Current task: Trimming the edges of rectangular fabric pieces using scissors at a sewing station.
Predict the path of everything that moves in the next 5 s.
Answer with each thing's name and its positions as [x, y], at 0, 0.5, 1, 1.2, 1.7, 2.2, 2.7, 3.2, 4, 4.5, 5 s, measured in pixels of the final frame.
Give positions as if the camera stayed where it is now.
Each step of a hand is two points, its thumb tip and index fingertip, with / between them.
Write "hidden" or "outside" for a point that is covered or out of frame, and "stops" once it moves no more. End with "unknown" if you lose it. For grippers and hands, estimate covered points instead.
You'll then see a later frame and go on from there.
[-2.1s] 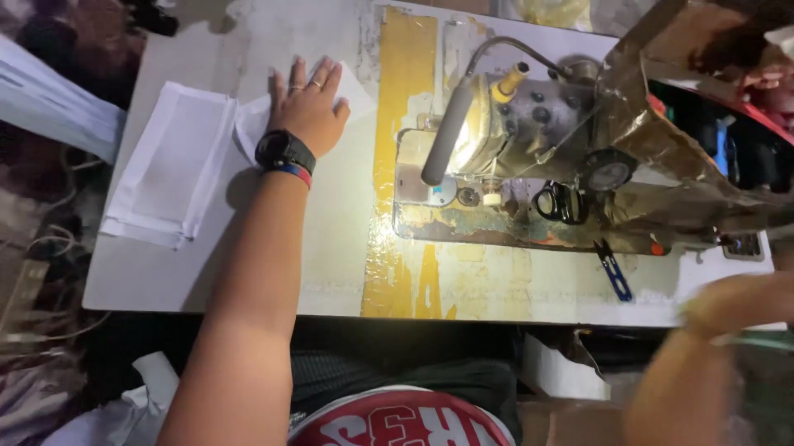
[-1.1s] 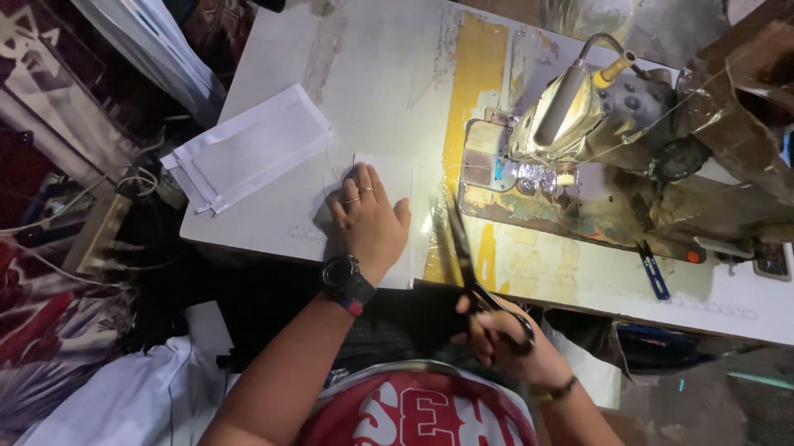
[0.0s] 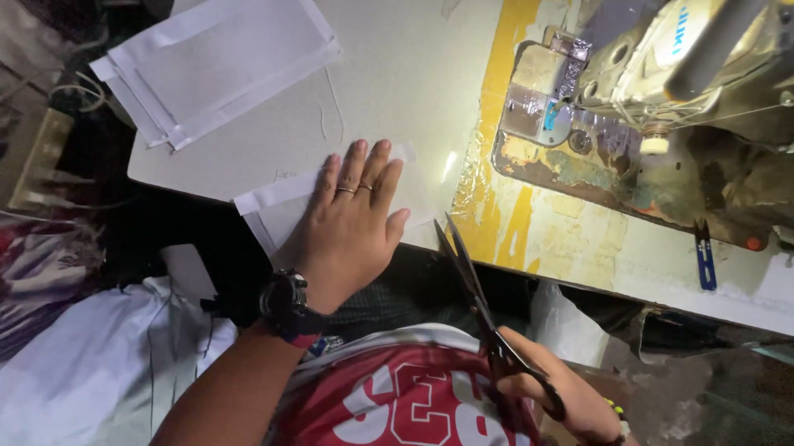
large black-handled scissors: [484, 320] [467, 300] [464, 292] [463, 291] [465, 296] [459, 269] [455, 258] [492, 242] [532, 334] [503, 311] [516, 302]
white rectangular fabric piece: [333, 208] [330, 208] [329, 207] [329, 208] [328, 207] [332, 208] [332, 207] [332, 215] [373, 165] [358, 171] [373, 175]
left hand: [407, 213]/[397, 160] [405, 214]/[396, 161] [403, 214]/[395, 161] [402, 214]/[396, 161] [402, 215]/[396, 161] [403, 215]/[397, 161] [403, 215]/[397, 160] [399, 227]/[385, 175] [401, 192]/[407, 151] [397, 181]/[381, 133] [417, 181]/[432, 155]
right hand: [502, 381]/[489, 368] [465, 354]/[459, 333] [463, 347]/[457, 327] [463, 346]/[460, 333] [467, 346]/[464, 338] [458, 323]/[453, 310] [456, 312]/[455, 302] [485, 289]/[492, 284] [534, 380]/[527, 376] [504, 365]/[501, 355] [514, 364]/[500, 350]

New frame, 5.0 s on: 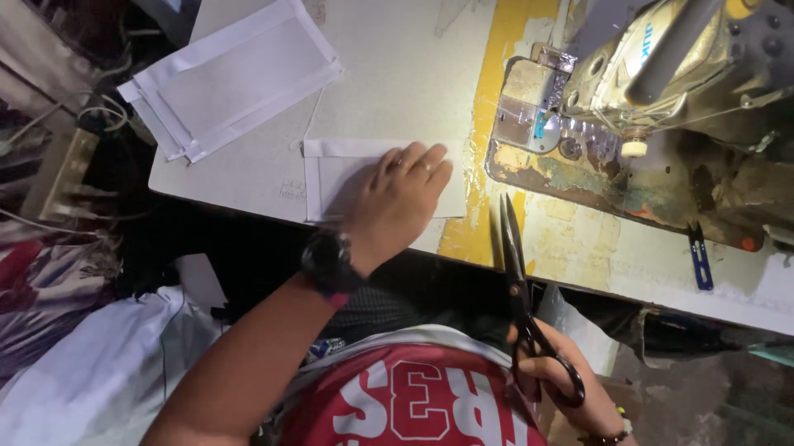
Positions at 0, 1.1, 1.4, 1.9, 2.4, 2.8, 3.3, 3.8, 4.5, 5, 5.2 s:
large black-handled scissors: [520, 304] [472, 269] [475, 264] [486, 266] [502, 313] [473, 311] [460, 298] [454, 288] [445, 271] [441, 279] [436, 278]
white rectangular fabric piece: [380, 180] [379, 204] [383, 201] [383, 206] [358, 136] [365, 141] [364, 143] [365, 144] [367, 162] [375, 180] [366, 182]
left hand: [422, 185]/[436, 161] [430, 169]/[440, 174] [432, 169]/[439, 178] [440, 183]/[439, 189] [411, 212]/[410, 199] [404, 196]/[414, 199] [407, 203]/[410, 207] [408, 207]/[410, 208] [414, 227]/[414, 223] [416, 206]/[409, 178] [406, 210]/[396, 157]
right hand: [517, 363]/[504, 350] [481, 323]/[458, 305] [482, 315]/[464, 305] [494, 312]/[478, 308] [502, 371]/[493, 354] [485, 367]/[471, 355] [478, 353]/[459, 343] [464, 347]/[456, 337] [455, 328]/[447, 319] [448, 337]/[440, 330] [443, 336]/[434, 325]

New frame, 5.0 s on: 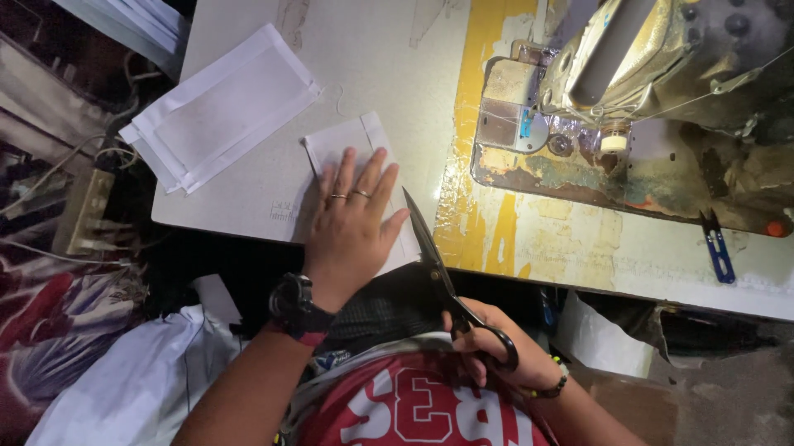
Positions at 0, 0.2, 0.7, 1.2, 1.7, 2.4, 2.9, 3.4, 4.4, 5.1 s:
large black-handled scissors: [444, 286] [439, 286] [432, 273] [431, 272] [434, 262] [437, 263] [479, 306] [461, 301] [473, 292] [469, 294]
white rectangular fabric piece: [362, 198] [356, 201] [358, 208] [364, 223] [370, 232] [370, 234] [326, 203] [328, 209] [327, 211] [330, 214]
left hand: [406, 218]/[395, 192] [400, 222]/[383, 172] [399, 230]/[379, 180] [407, 246]/[386, 196] [411, 255]/[393, 206] [400, 256]/[387, 204] [395, 212]/[388, 200] [389, 205]/[392, 210] [391, 216]/[398, 217] [391, 210]/[368, 156]
right hand: [455, 345]/[448, 338] [450, 344]/[442, 333] [447, 331]/[432, 322] [444, 325]/[433, 316] [449, 315]/[437, 310] [455, 319]/[444, 313] [503, 367]/[488, 360] [487, 356]/[473, 348] [485, 348]/[485, 344] [484, 356]/[484, 344]

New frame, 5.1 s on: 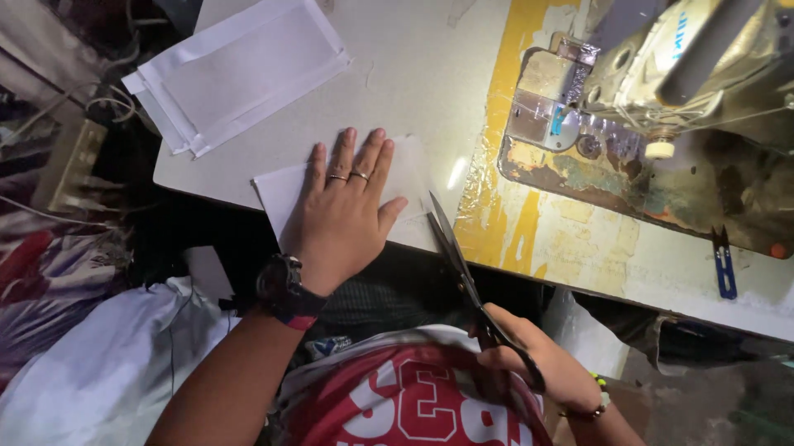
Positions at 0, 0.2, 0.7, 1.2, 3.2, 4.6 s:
large black-handled scissors: [471, 294] [465, 285] [464, 277] [459, 265] hidden [669, 255]
white rectangular fabric piece: [341, 196] [338, 194] [337, 189] [335, 189] [131, 281] [199, 273]
thin white fabric scrap: hidden hidden hidden hidden [409, 108] [468, 254]
left hand: [405, 200]/[389, 139] [406, 202]/[390, 140] [407, 200]/[392, 138] [406, 198]/[391, 137] [177, 279]/[173, 255] [444, 237]/[463, 183]
right hand: [481, 358]/[481, 345] [468, 344]/[479, 337] [466, 337]/[468, 328] [460, 321]/[466, 314] [679, 199]/[673, 186] [639, 274]/[632, 277]

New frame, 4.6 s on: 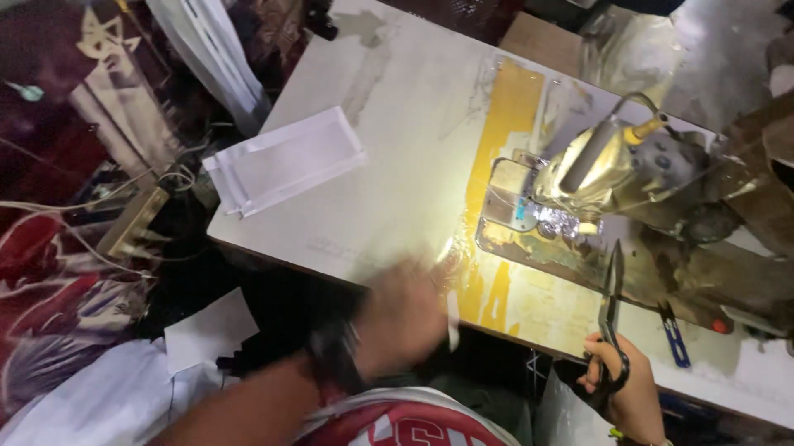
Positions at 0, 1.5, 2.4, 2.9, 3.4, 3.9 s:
large black-handled scissors: [610, 322] [498, 397] [480, 360] [474, 332] [474, 326] [498, 323]
white rectangular fabric piece: [293, 159] [396, 270] [393, 265] [392, 262] [394, 262] [385, 251]
left hand: [435, 298]/[449, 256] [437, 286]/[435, 243] [441, 281]/[436, 237] [440, 281]/[435, 235] [440, 281]/[437, 235] [427, 271]/[430, 227]
right hand: [591, 339]/[587, 343] [503, 444]/[493, 434] [475, 409]/[480, 410] [467, 380]/[471, 372] [467, 368]/[474, 369] [493, 370]/[504, 371]

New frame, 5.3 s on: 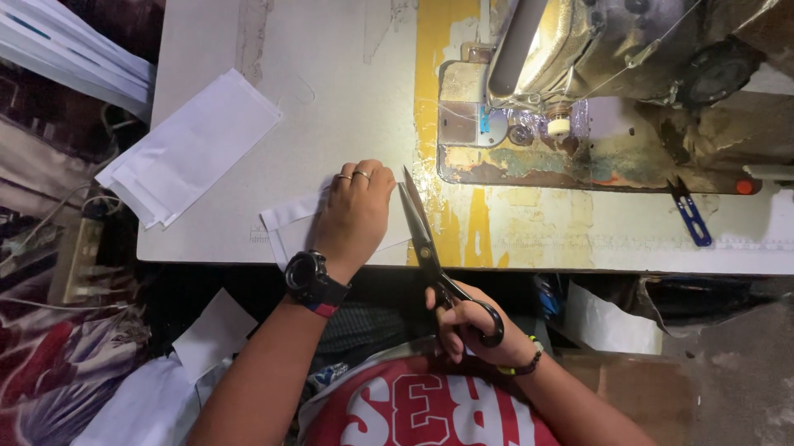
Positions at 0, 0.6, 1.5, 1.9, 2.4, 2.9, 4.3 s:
large black-handled scissors: [433, 268] [478, 306] [457, 310] [455, 309] [446, 302] [446, 304] [424, 298]
white rectangular fabric piece: [335, 225] [314, 200] [321, 192] [320, 192] [324, 186] [323, 186] [336, 230]
left hand: [392, 183]/[385, 188] [368, 238]/[381, 231] [379, 223]/[385, 233] [386, 223]/[384, 230] [384, 229]/[385, 236] [383, 229]/[384, 236] [382, 249]/[349, 202]
right hand: [446, 319]/[429, 310] [497, 364]/[483, 353] [481, 364]/[469, 356] [476, 363]/[476, 358] [472, 358]/[458, 350] [463, 357]/[457, 349] [446, 350]/[438, 343]

